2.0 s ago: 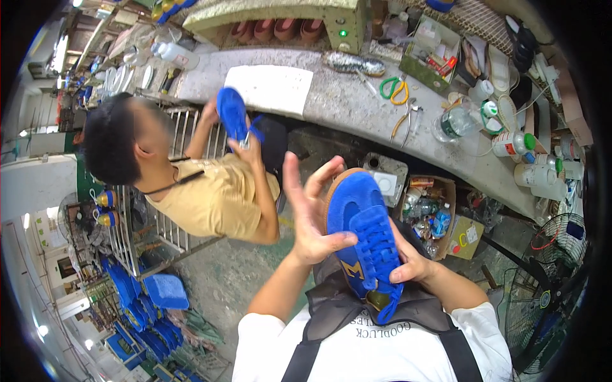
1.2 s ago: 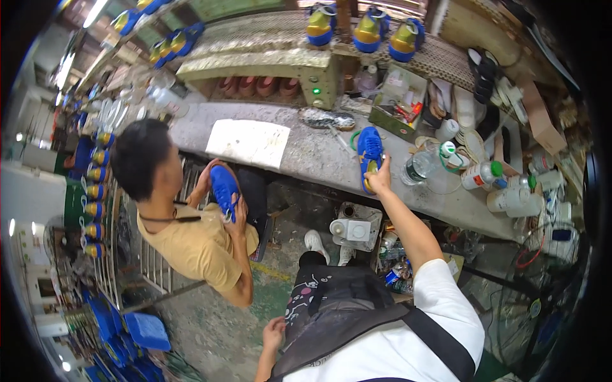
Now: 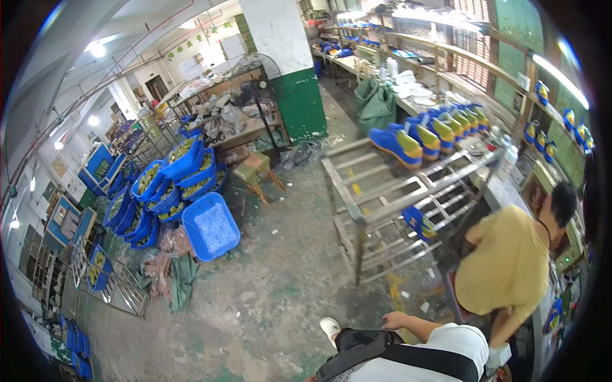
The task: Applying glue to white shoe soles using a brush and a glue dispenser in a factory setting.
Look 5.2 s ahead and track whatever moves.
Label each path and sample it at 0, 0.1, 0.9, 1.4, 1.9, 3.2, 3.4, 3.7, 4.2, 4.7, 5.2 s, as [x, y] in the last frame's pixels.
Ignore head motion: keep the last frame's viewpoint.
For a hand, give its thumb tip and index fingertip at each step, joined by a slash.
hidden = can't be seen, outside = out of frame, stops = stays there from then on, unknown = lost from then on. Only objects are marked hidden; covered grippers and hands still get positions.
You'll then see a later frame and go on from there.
stack of white insoles: hidden hidden [449, 120] [449, 120] [449, 120] [427, 108] [420, 103] [423, 105] [462, 128] [455, 123] [442, 111]
white glue dispenser: hidden hidden [460, 103] [460, 103] [460, 103] hidden hidden [465, 120] [453, 127] stops
cone-shaped dispenser cap: hidden hidden hidden [476, 107] [476, 107] hidden hidden [471, 117] [444, 126] [463, 96] [461, 115]
left hand: [265, 360]/[267, 362] [253, 350]/[256, 352] [242, 203]/[244, 205] [291, 163]/[292, 163] [337, 132]/[335, 133] [423, 108]/[425, 119] [416, 102]/[418, 113] [419, 104]/[422, 113] [452, 120]/[463, 126] [450, 115]/[455, 121] [439, 104]/[441, 106]
right hand: [380, 332]/[381, 324] [364, 318]/[365, 311] [323, 178]/[326, 178] [350, 190]/[352, 194] [393, 154]/[394, 158] [479, 120]/[480, 124] [487, 118]/[488, 120] [468, 125]/[469, 126] [438, 130]/[442, 129] [458, 106]/[462, 106] [456, 125]/[466, 127]

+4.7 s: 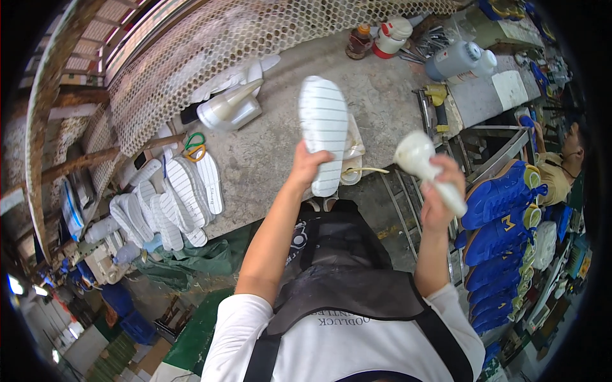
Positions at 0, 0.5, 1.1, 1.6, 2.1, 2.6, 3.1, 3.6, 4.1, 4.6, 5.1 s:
stack of white insoles: [323, 132] [268, 155] stops
cone-shaped dispenser cap: [427, 168] [345, 127] stops
left hand: [327, 156]/[324, 133] [278, 181]/[267, 167] outside outside [337, 200]/[328, 191] [349, 182]/[338, 180] [340, 180]/[343, 188] [342, 186]/[334, 190] [366, 216]/[362, 214] [359, 183]/[362, 188] [359, 195]/[356, 197]
right hand: [418, 184]/[430, 175] [353, 144]/[364, 115] [347, 181]/[346, 183] [349, 179]/[348, 177] [364, 179]/[362, 171] [365, 153]/[364, 131] [364, 158]/[364, 133] [363, 158]/[363, 135] [361, 160]/[361, 138] [359, 164]/[360, 139] [374, 183]/[374, 168]

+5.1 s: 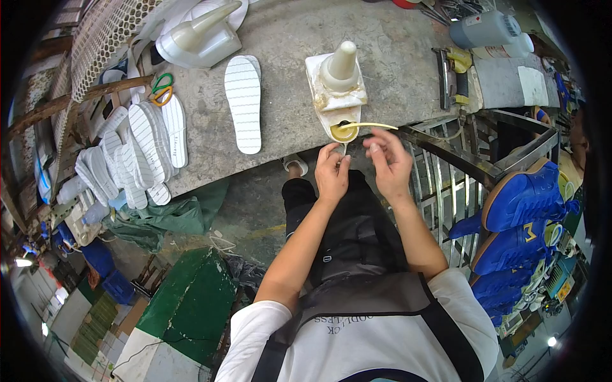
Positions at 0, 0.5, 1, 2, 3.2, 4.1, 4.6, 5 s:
left hand: [350, 160]/[346, 161] [343, 168]/[339, 161] [346, 144]/[343, 149] [346, 144]/[345, 150] [356, 146]/[354, 151] [345, 167]/[344, 170] [341, 147]/[344, 149] [339, 146]/[335, 148]
right hand: [372, 146]/[375, 128] [344, 148]/[348, 151] [364, 151]/[363, 148] [345, 158]/[347, 158] [350, 153]/[350, 159] [348, 147]/[347, 151] [339, 147]/[338, 151] [345, 161]/[347, 161]

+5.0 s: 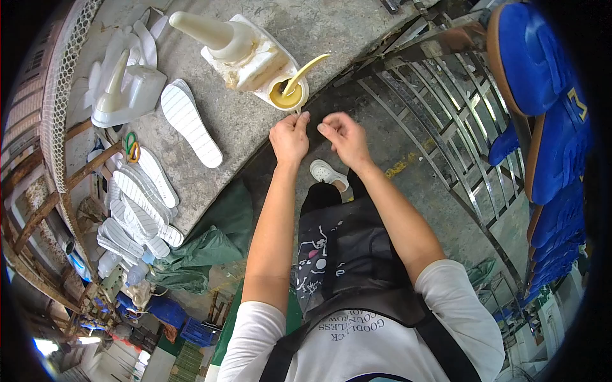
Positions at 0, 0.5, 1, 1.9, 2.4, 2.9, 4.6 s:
left hand: [306, 115]/[306, 119] [316, 140]/[314, 142] [303, 106]/[311, 111] [333, 151]/[330, 155] [319, 155]/[315, 163] [300, 111]/[296, 112] [331, 140]/[334, 133]
right hand: [320, 127]/[324, 126] [296, 109]/[300, 112] [308, 119]/[308, 124] [315, 109]/[316, 98] [305, 104]/[313, 101] [315, 100]/[323, 97] [338, 145]/[335, 145]

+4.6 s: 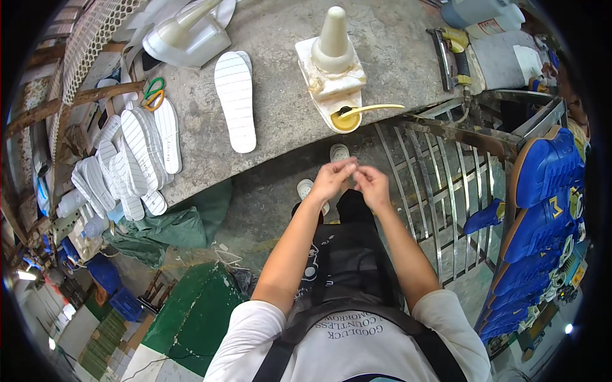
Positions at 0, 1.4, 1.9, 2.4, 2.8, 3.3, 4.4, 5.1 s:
stack of white insoles: [235, 100] [235, 100] [235, 100] [235, 100] [253, 107] [277, 269] [234, 225] [108, 229]
yellow glue brush: [370, 108] [370, 108] [370, 108] [374, 107] [360, 154] [358, 138] [343, 140] [219, 274]
left hand: [354, 167]/[355, 162] [346, 139]/[331, 133] [330, 131]/[325, 126] [226, 92]/[192, 92] [259, 115]/[236, 98] [264, 297]/[305, 252] [235, 253]/[254, 214] [112, 220]/[135, 175]
right hand: [356, 173]/[353, 172] [360, 103]/[343, 85] [362, 104]/[345, 79] [388, 90]/[392, 83] [362, 163]/[367, 166] [366, 150]/[362, 163] [360, 148]/[363, 169] [206, 296]/[211, 279]

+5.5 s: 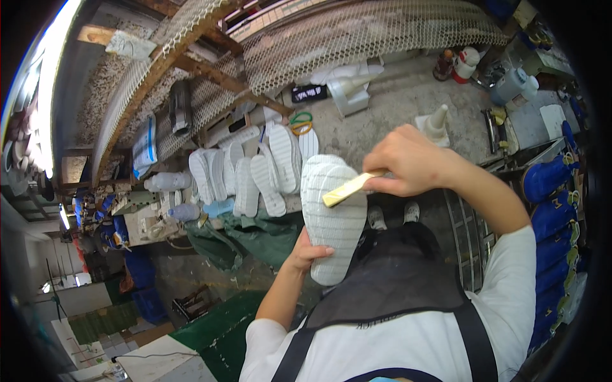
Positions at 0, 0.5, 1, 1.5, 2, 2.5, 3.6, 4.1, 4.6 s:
stack of white insoles: [333, 218] [312, 165] [401, 15] [423, 90] [367, 203] [385, 199] [346, 193] [350, 85] [453, 40]
yellow glue brush: [348, 188] [354, 249] [482, 43] hidden [441, 181] [425, 179] [368, 112] [416, 98] hidden
left hand: [331, 249]/[336, 208] [302, 156]/[319, 141] [411, 23]/[410, 9] [421, 98]/[432, 93] [368, 212]/[374, 203] [381, 211]/[391, 202] [346, 222]/[347, 183] [362, 87]/[362, 79] [451, 38]/[454, 40]
right hand: [372, 166]/[382, 157] [374, 250]/[381, 233] [478, 73]/[484, 54] unknown

